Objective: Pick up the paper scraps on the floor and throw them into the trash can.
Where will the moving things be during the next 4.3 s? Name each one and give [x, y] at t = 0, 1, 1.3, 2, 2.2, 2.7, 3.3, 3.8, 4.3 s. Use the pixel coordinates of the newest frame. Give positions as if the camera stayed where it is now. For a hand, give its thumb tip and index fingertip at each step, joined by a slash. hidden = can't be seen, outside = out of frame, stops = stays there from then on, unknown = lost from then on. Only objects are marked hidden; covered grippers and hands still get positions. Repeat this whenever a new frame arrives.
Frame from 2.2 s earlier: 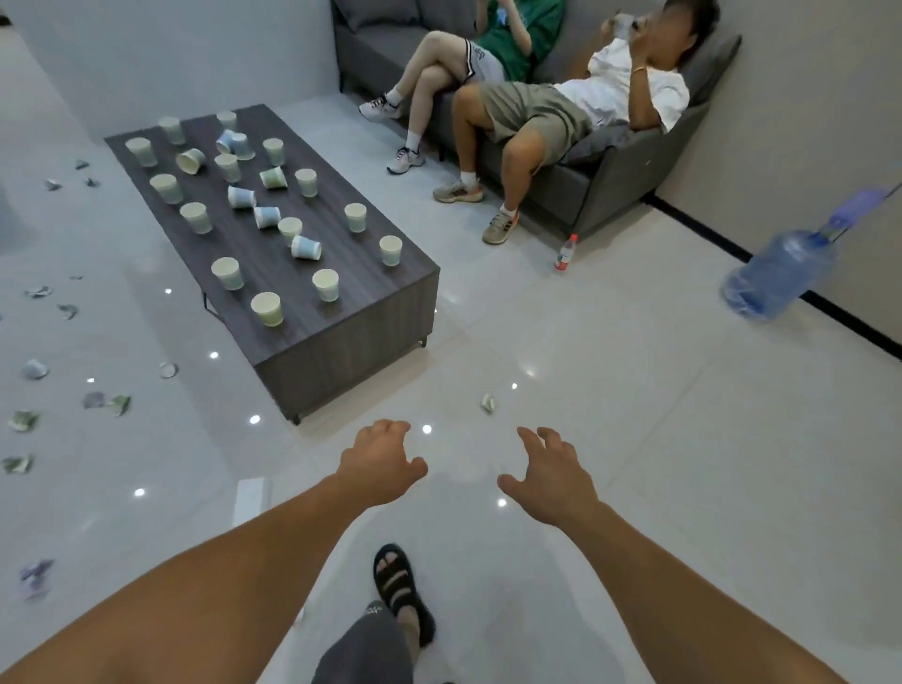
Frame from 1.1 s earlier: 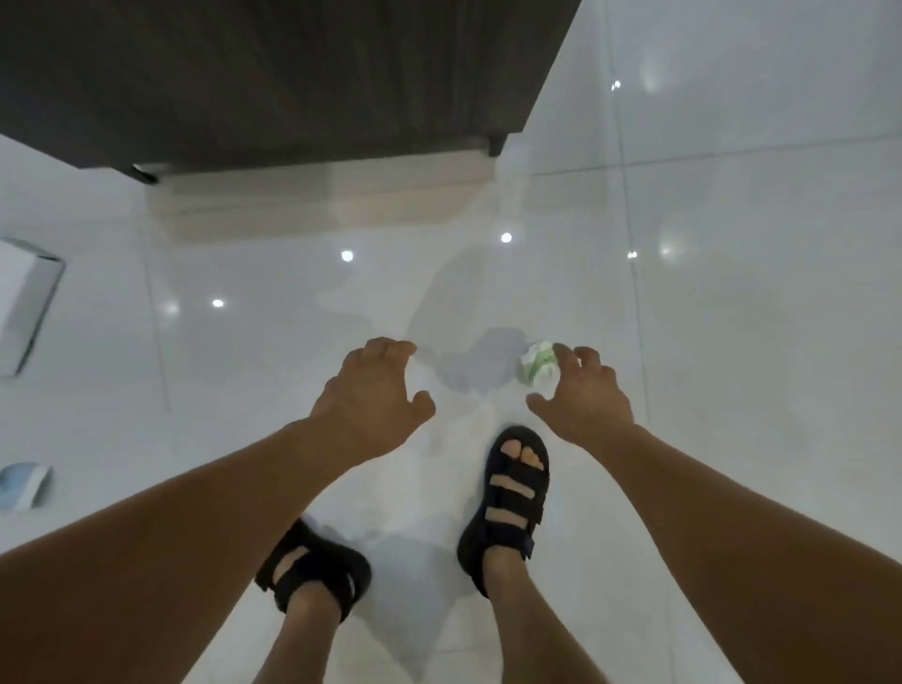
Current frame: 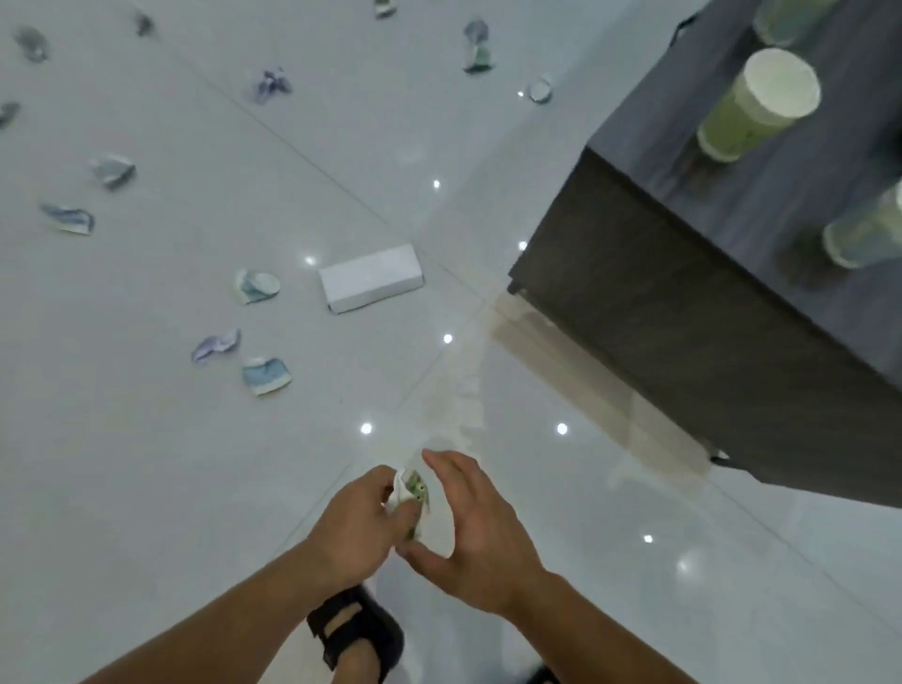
crushed green and white paper cup: [411, 494] [246, 305] [255, 347] outside hidden hidden hidden hidden outside
white cardboard box: [371, 278] [371, 278] [365, 297] outside hidden hidden hidden hidden outside
left hand: [417, 497]/[415, 501] [254, 307]/[250, 311] [263, 348]/[257, 350] outside unknown
right hand: [399, 539]/[426, 451] [354, 290]/[336, 243] [349, 317]/[327, 273] outside unknown

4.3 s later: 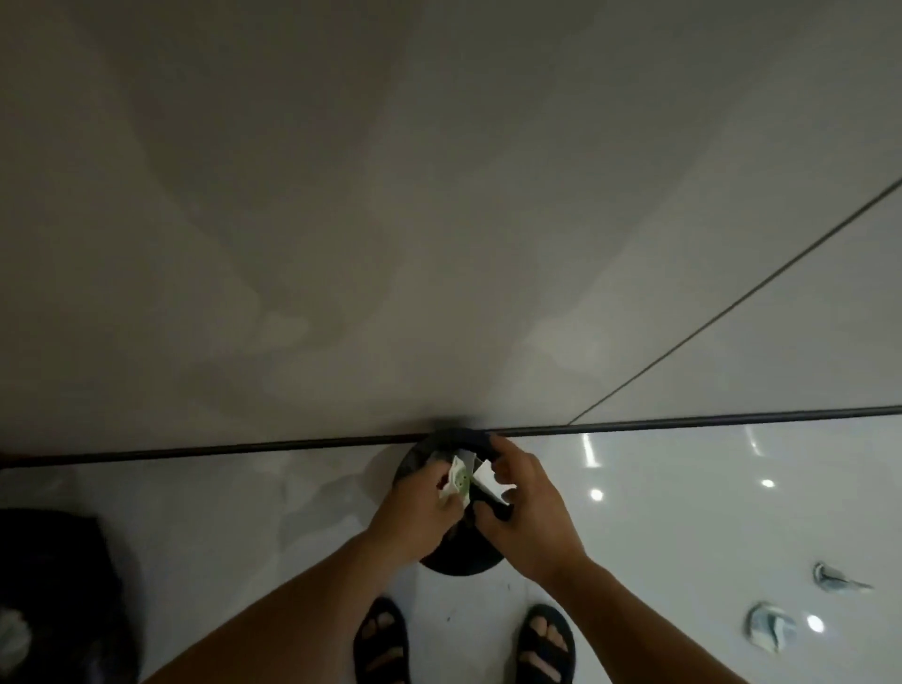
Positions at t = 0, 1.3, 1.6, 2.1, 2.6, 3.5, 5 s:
white cardboard box: [490, 482] hidden outside stops
left hand: [461, 492]/[455, 474] [563, 528]/[550, 478] outside/[774, 622] unknown
right hand: [473, 503]/[489, 437] [602, 577]/[651, 504] outside unknown

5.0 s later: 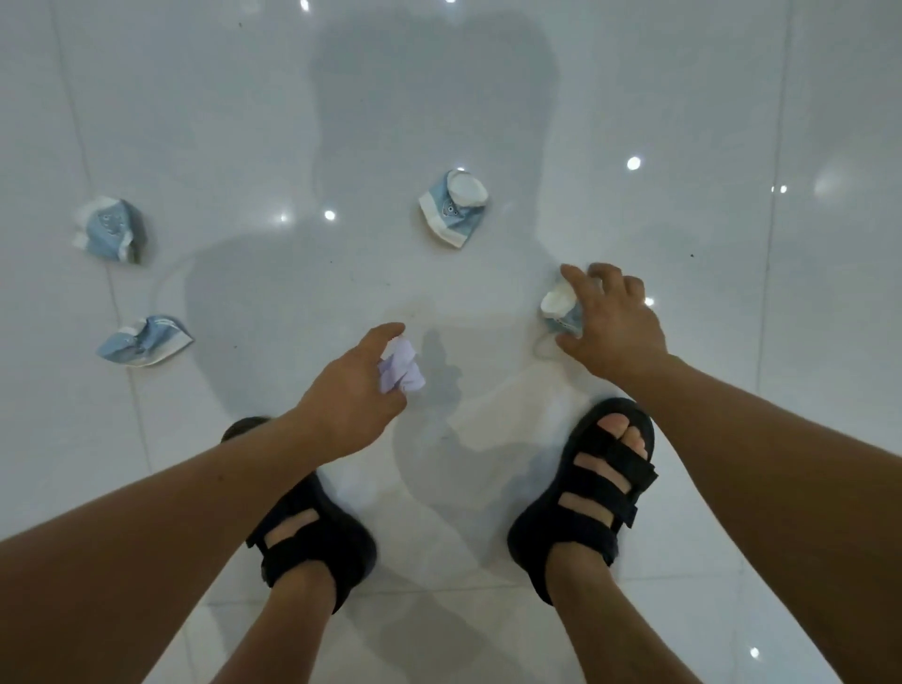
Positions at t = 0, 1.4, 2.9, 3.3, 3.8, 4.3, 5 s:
crumpled lilac paper: [400, 367] hidden hidden outside outside stops
crushed blue and white paper cup: [562, 307] hidden hidden outside hidden hidden hidden

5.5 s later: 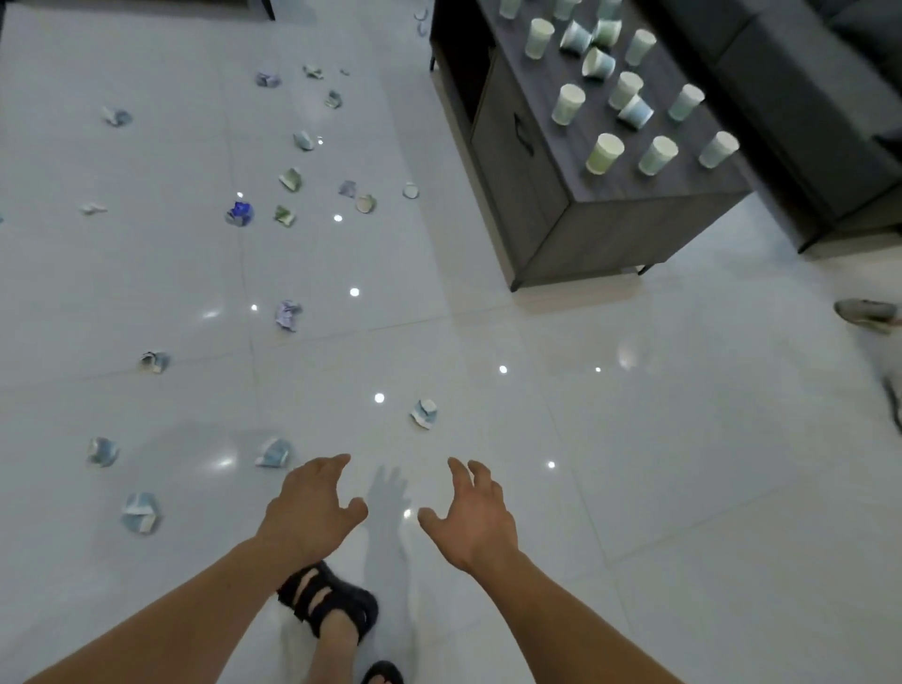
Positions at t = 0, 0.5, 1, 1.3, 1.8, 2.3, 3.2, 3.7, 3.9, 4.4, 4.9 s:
crushed blue and white paper cup: [424, 413] [424, 413] [424, 413] [414, 427] [297, 477] [244, 596] outside outside hidden hidden hidden
crushed blue and white paper cup: [284, 506] [284, 506] [284, 506] [284, 506] [284, 506] [291, 523] outside outside hidden hidden hidden
left hand: [363, 496]/[344, 450] [351, 433]/[334, 413] [373, 441]/[357, 430] [372, 461]/[357, 451] [305, 470]/[299, 468] [248, 583]/[239, 585] outside unknown
right hand: [424, 505]/[453, 455] [417, 423]/[438, 398] [416, 416]/[424, 388] [407, 437]/[413, 412] [307, 494]/[287, 456] [304, 517]/[286, 514] outside outside unknown

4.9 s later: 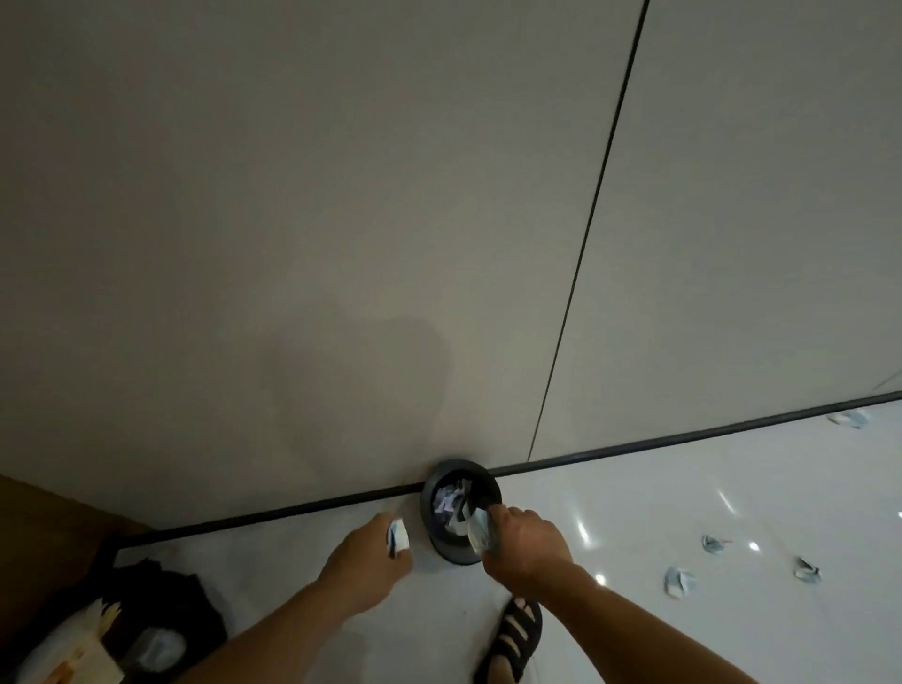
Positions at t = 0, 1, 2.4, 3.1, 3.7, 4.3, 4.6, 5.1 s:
crushed blue and white paper cup: outside outside outside outside outside [689, 572] [631, 555] [687, 522]
crushed blue and white paper cup: [679, 581] [679, 581] [679, 581] [679, 581] [679, 581] [679, 581] [662, 590] [712, 551]
left hand: [411, 545]/[399, 522] [453, 493]/[448, 480] outside/[820, 639] [822, 621]/[809, 592] [740, 656]/[731, 633] [684, 574]/[684, 570] [634, 563]/[626, 554] [689, 528]/[682, 525]
right hand: [482, 549]/[487, 517] [475, 512]/[492, 499] outside outside/[870, 683] outside [692, 599]/[714, 572] [671, 595]/[667, 572] [715, 555]/[710, 540]

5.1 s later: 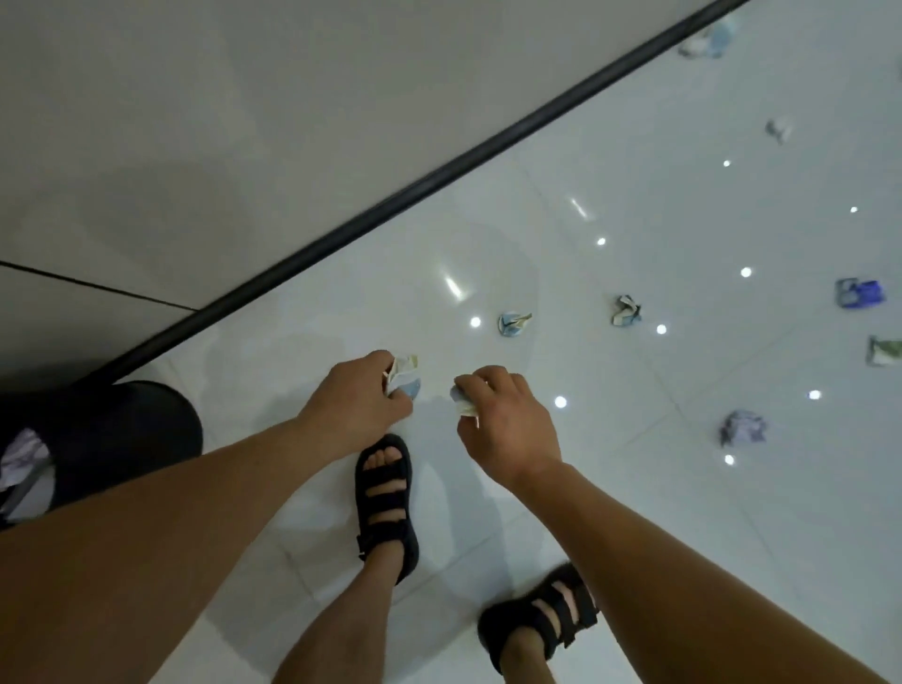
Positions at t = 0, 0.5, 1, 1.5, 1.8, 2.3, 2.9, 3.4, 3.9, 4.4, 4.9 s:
crushed blue and white paper cup: [403, 377] [160, 435] hidden hidden hidden hidden outside hidden hidden hidden hidden
crushed blue and white paper cup: [464, 401] [419, 460] hidden hidden hidden outside outside hidden hidden hidden hidden
left hand: [403, 391]/[387, 392] [155, 492]/[24, 536] unknown
right hand: [463, 414]/[458, 381] [417, 522]/[388, 392] unknown

